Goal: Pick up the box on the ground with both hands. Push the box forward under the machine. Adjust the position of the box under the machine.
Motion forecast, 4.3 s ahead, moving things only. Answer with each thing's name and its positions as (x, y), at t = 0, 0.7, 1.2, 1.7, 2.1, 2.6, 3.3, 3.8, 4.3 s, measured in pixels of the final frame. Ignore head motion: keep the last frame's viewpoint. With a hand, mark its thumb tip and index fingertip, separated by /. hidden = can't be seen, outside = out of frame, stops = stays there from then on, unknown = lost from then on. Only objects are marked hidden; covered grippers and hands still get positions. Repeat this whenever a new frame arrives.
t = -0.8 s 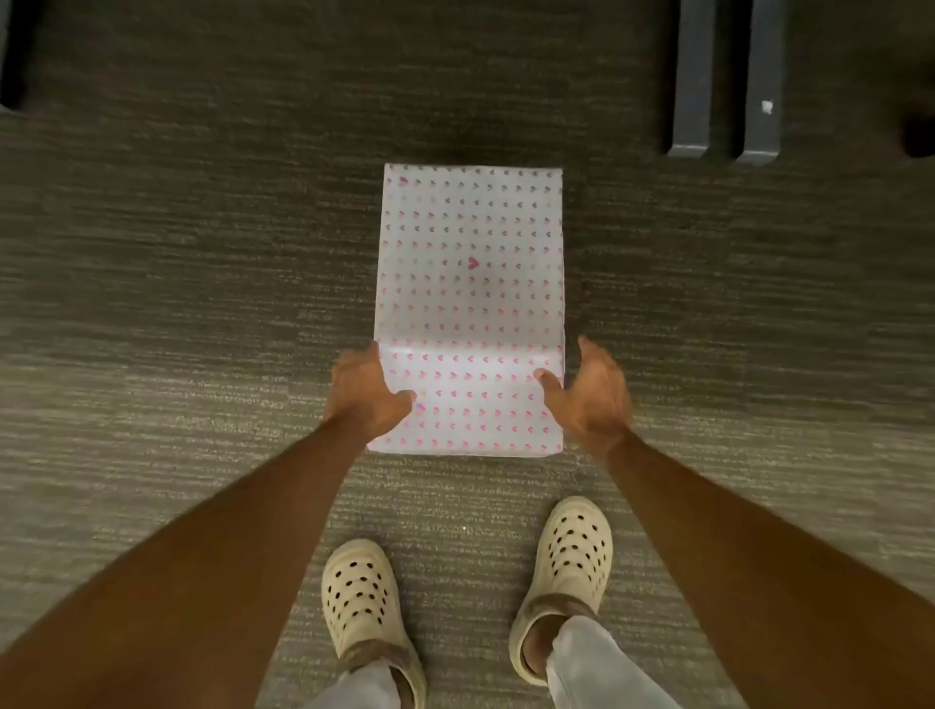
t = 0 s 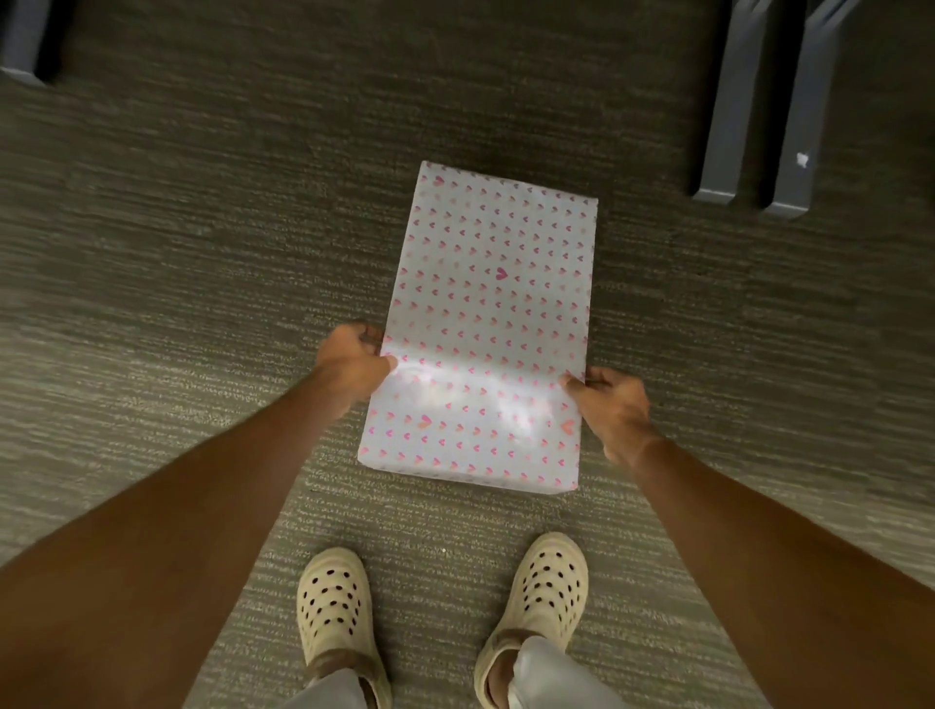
white box with pink hearts: (489, 322) (528, 181) (570, 101) (583, 64) (582, 65) (580, 76) stops
left hand: (394, 359)/(386, 342) (430, 205)/(424, 196) (477, 121)/(471, 103) (494, 74)/(494, 64) (498, 81)/(495, 76) (542, 62)/outside (569, 48)/outside (568, 50)/outside (558, 68)/outside
right hand: (559, 378)/(566, 375) (612, 232)/(608, 237) (642, 130)/(647, 141) (652, 80)/(660, 93) (649, 88)/(652, 97) (621, 56)/outside (619, 48)/outside (618, 48)/outside (626, 58)/outside

